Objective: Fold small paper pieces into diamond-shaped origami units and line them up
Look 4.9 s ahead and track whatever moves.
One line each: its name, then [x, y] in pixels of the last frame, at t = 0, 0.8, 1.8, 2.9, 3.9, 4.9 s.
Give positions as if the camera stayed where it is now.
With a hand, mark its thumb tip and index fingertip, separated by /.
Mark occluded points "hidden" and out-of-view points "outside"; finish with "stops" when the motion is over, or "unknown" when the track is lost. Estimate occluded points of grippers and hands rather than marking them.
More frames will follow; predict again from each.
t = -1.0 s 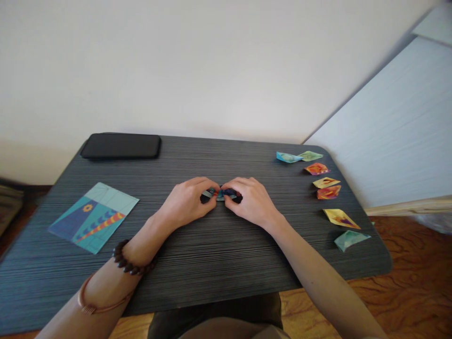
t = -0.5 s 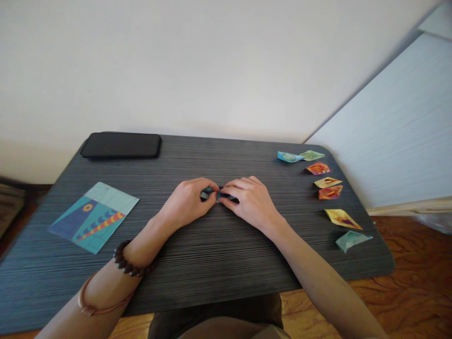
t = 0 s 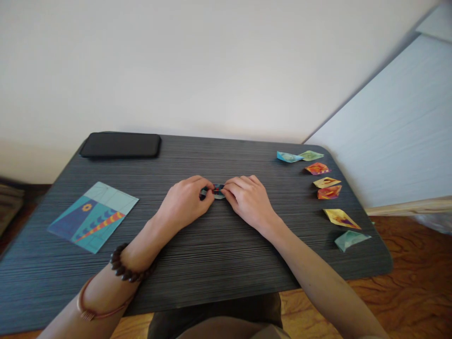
blue and red origami boat: [218, 192] [220, 196] [220, 196] [220, 194] [220, 189] [263, 172]
left hand: [211, 193]/[214, 190] [216, 196]/[216, 196] [216, 199]/[219, 195] [208, 199]/[210, 196] [207, 193]/[207, 194] [229, 193]/[229, 194]
right hand: [223, 190]/[225, 191] [226, 196]/[222, 195] [225, 195]/[222, 194] [236, 194]/[229, 193] [237, 192]/[229, 191] [280, 173]/[278, 173]

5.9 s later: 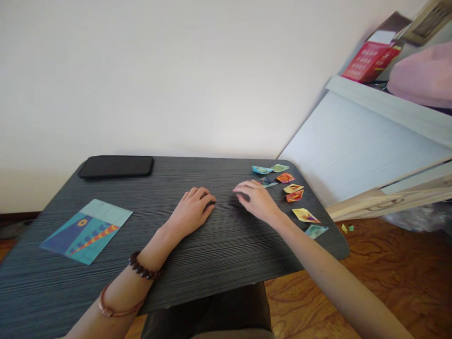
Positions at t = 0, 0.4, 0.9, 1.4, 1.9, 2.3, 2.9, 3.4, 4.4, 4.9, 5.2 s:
blue and orange patterned paper sheet: [81, 235] [81, 235] [74, 229] [105, 209] [196, 197] [200, 193] [204, 198] [199, 204] [207, 203] [209, 203] [202, 205]
left hand: [213, 205]/[216, 202] [177, 214]/[183, 200] [126, 221]/[123, 213] [121, 209]/[121, 205] [193, 186]/[190, 185] [196, 193]/[194, 188] [200, 196]/[204, 193] [194, 192]/[200, 195] [196, 204]/[199, 201] [195, 208]/[202, 207] [193, 207]/[190, 198]
right hand: [240, 195]/[233, 193] [199, 200]/[192, 194] [193, 204]/[187, 196] [189, 207]/[184, 198] [209, 201]/[213, 199] [213, 193]/[215, 191] [212, 197]/[215, 206] [219, 204]/[204, 199] [213, 199]/[208, 197] [220, 198]/[213, 189] [221, 211]/[199, 200]

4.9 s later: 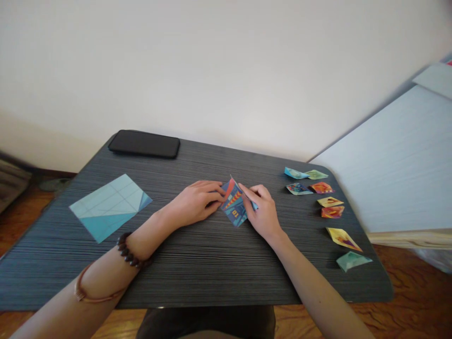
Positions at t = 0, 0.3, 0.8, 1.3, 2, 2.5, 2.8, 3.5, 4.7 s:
blue and orange patterned paper sheet: [237, 202] [228, 202] stops
left hand: [219, 203]/[225, 202] [216, 202]/[213, 191] [211, 193]/[218, 185] [209, 192]/[217, 186] [212, 189]/[222, 185] stops
right hand: [246, 197]/[239, 186] [245, 211]/[223, 195] [246, 212]/[222, 197] [245, 213]/[220, 201] [244, 213]/[219, 203] [243, 213]/[219, 204] [244, 213]/[219, 204] [232, 204]/[225, 193] [254, 222]/[245, 212]

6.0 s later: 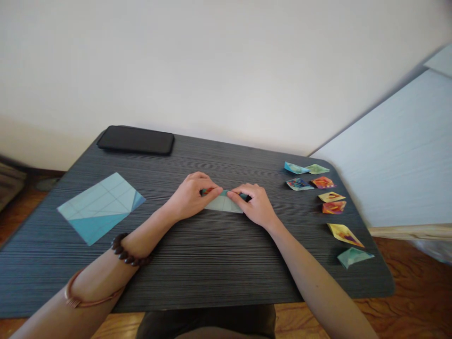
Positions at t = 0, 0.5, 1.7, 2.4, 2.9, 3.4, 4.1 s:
left hand: [221, 191]/[219, 195] [219, 196]/[211, 205] [215, 202]/[224, 194] [214, 200]/[225, 192] stops
right hand: [228, 194]/[229, 200] [231, 197]/[230, 201] [236, 205]/[225, 194] [236, 205]/[226, 196] [237, 207]/[226, 197] stops

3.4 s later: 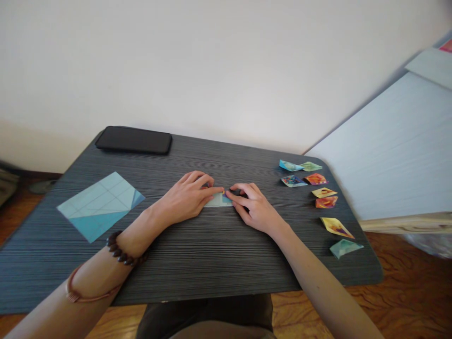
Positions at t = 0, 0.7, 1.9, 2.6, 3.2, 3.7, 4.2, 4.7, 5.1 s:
right hand: [236, 203]/[224, 194] [236, 203]/[229, 194] [236, 203]/[229, 201] [237, 202]/[231, 198] [236, 199]/[228, 194] [243, 202]/[236, 203] [244, 198]/[236, 199] [237, 198]/[228, 193] [235, 196]/[227, 193]

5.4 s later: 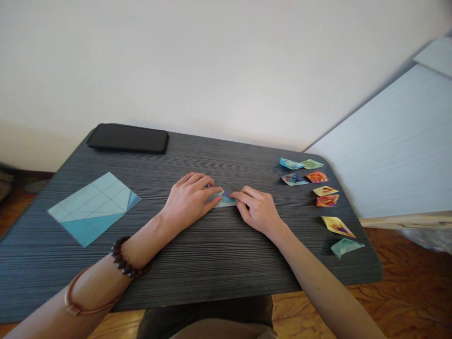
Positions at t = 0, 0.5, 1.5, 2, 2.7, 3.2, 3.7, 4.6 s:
blue and orange patterned paper sheet: [225, 200] [223, 198] [226, 185] stops
right hand: [239, 199]/[230, 196] [244, 201]/[235, 200] [228, 209]/[227, 199] [231, 196]/[230, 197] [229, 192]/[235, 194] [230, 193]/[235, 194] [231, 192]/[235, 192] [237, 196]/[240, 189]

